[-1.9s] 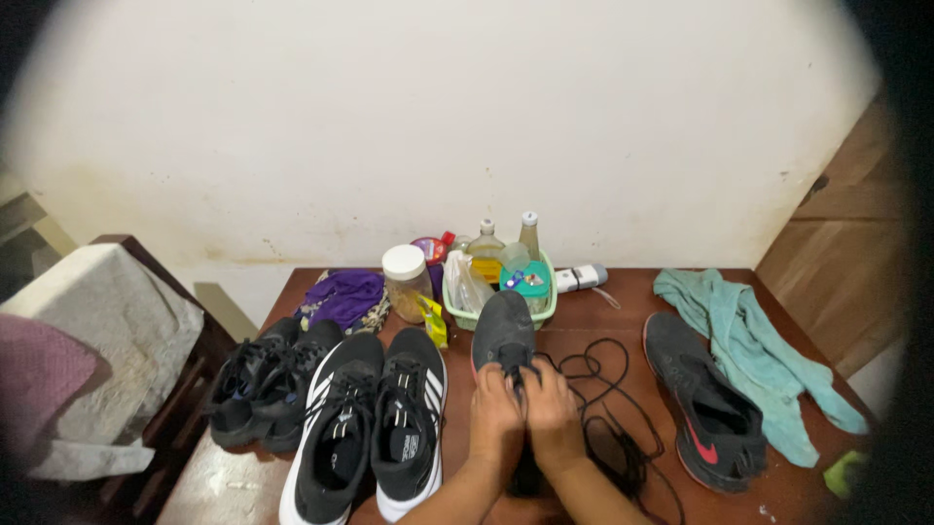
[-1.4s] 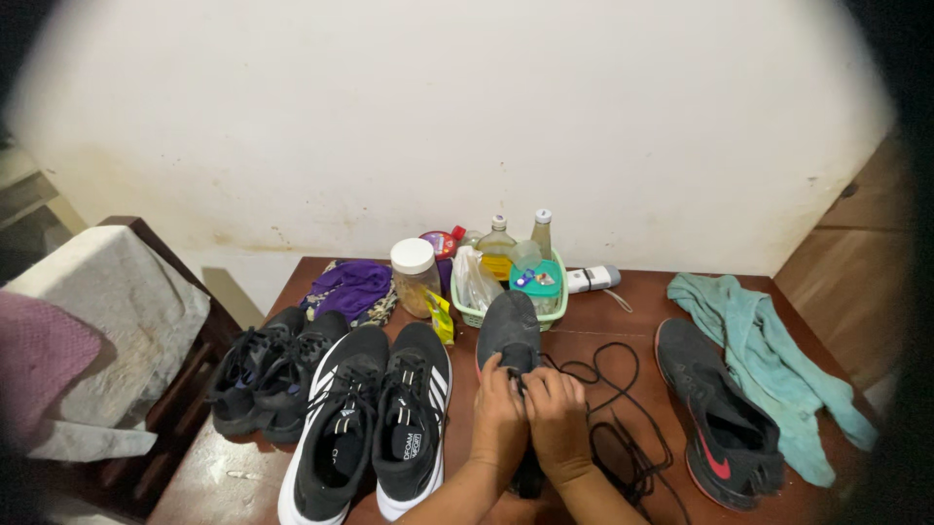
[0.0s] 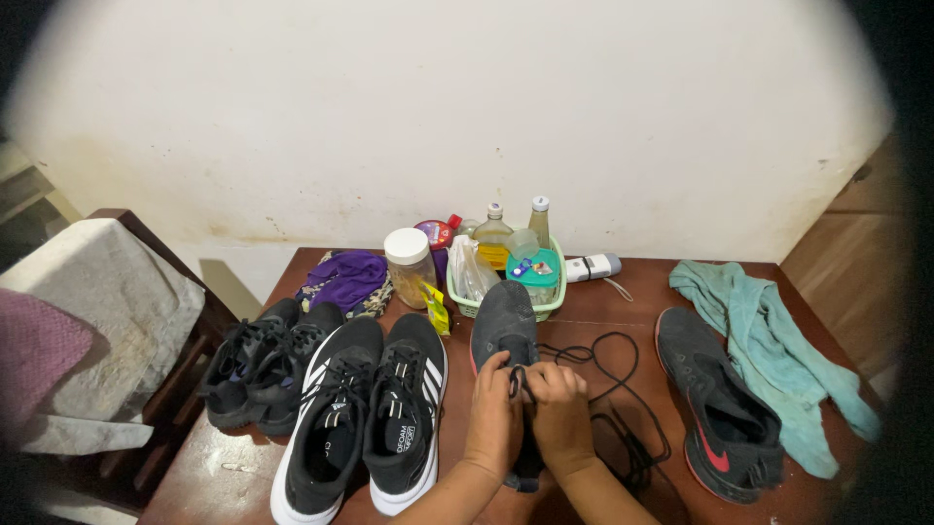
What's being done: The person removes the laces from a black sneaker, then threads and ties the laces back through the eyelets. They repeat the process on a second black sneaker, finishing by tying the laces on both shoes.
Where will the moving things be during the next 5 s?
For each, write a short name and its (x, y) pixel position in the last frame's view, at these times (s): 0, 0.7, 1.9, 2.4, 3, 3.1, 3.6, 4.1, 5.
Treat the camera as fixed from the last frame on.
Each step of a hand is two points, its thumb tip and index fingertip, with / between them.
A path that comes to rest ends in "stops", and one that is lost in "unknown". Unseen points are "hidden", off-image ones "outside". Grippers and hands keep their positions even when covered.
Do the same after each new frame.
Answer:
dark gray-black sneaker: (509, 367) (511, 369) (521, 381) (518, 383) (515, 389) (514, 388) (514, 391) (509, 386) (506, 382)
black shoelace: (581, 354) (584, 356) (618, 381) (617, 378) (592, 354) (591, 353) (589, 355) stops
left hand: (516, 390)/(515, 375) (514, 399)/(509, 367) (530, 381)/(525, 370) (502, 365)/(487, 344) (498, 360)/(489, 350) (499, 361)/(489, 352) (492, 367)/(485, 366) stops
right hand: (525, 387)/(524, 374) (527, 389)/(522, 372) (534, 322)/(529, 326) (531, 307)/(527, 305) (508, 357)/(510, 351) (506, 358)/(508, 353) stops

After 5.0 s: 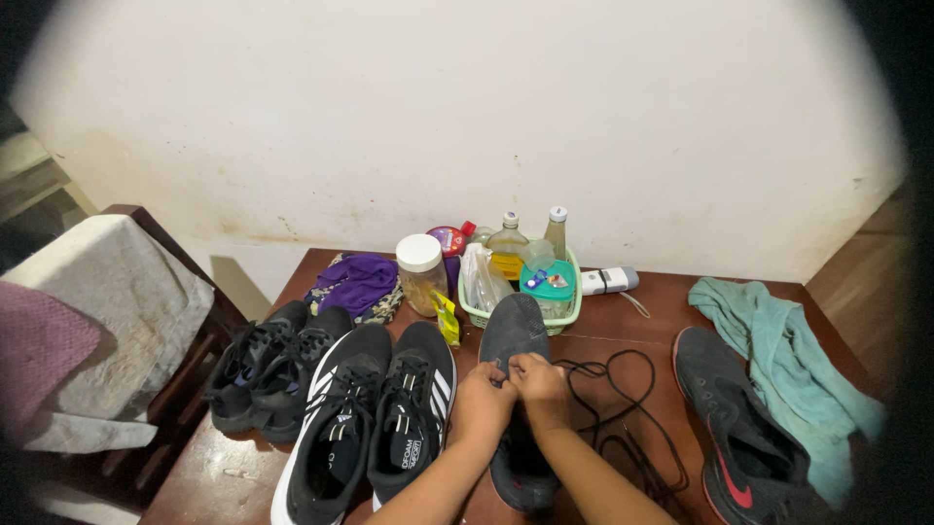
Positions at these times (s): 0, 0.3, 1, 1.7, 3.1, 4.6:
black shoelace: (597, 370) (599, 370) (625, 387) (601, 371) (595, 364) (594, 365)
left hand: (506, 380)/(497, 376) (498, 378)/(491, 373) (492, 378)/(493, 365) (482, 377)/(491, 369) (503, 390)/(488, 359) (501, 395)/(489, 369)
right hand: (513, 368)/(513, 362) (509, 370)/(514, 366) (545, 342)/(545, 334) (508, 365)/(510, 365) stops

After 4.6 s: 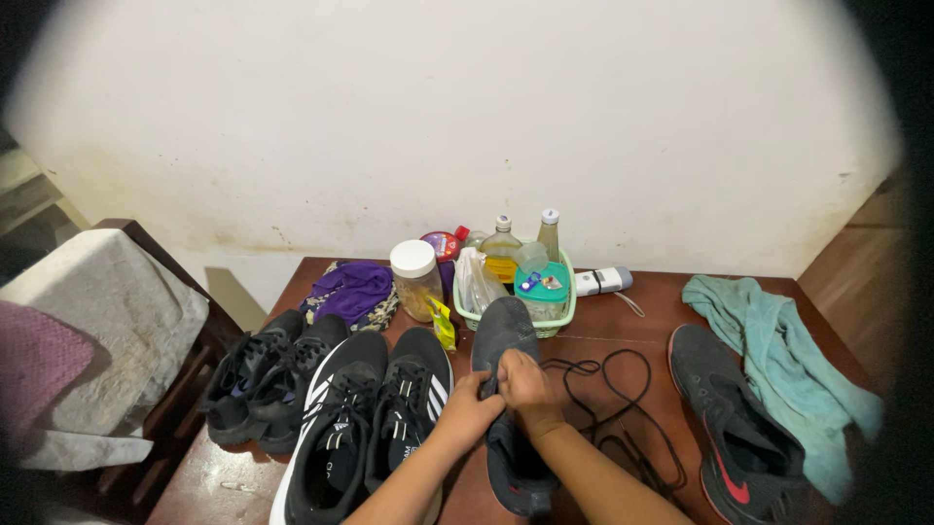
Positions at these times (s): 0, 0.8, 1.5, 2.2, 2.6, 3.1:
left hand: (498, 400)/(486, 374) (496, 353)/(494, 358) (504, 395)/(480, 375) (494, 386)/(493, 377) (494, 388)/(491, 383) (482, 369)/(480, 374)

